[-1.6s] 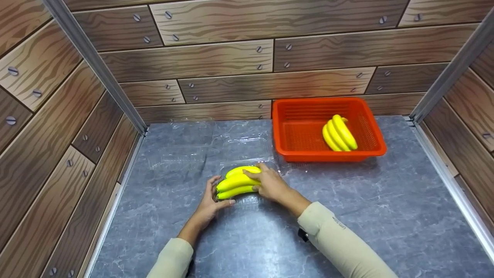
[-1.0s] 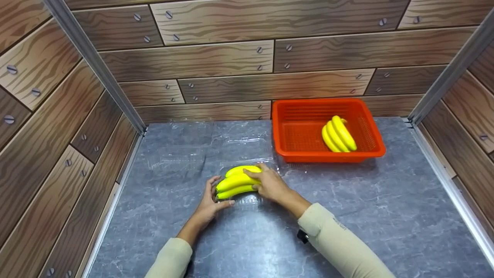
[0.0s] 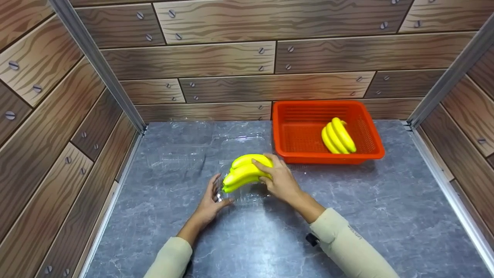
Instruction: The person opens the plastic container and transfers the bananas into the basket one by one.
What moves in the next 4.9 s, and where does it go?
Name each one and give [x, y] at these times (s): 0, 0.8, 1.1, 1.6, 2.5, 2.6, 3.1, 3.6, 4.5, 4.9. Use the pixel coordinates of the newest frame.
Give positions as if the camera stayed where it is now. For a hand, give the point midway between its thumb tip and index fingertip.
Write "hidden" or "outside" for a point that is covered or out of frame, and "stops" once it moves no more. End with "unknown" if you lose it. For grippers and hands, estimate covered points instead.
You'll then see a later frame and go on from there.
bunch of yellow bananas: [249, 171] [261, 161] [267, 152] [289, 130] [303, 125] [303, 126] stops
right hand: [263, 172] [275, 164] [282, 157] [306, 135] [323, 132] [324, 134] [324, 142] [320, 138] stops

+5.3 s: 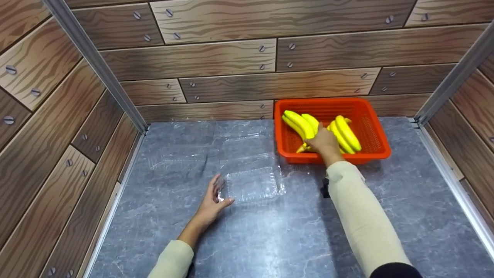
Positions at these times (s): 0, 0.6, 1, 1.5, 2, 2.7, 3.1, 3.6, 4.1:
right hand: [319, 135] [317, 135] [316, 129] [287, 159] [281, 189] [279, 182] stops

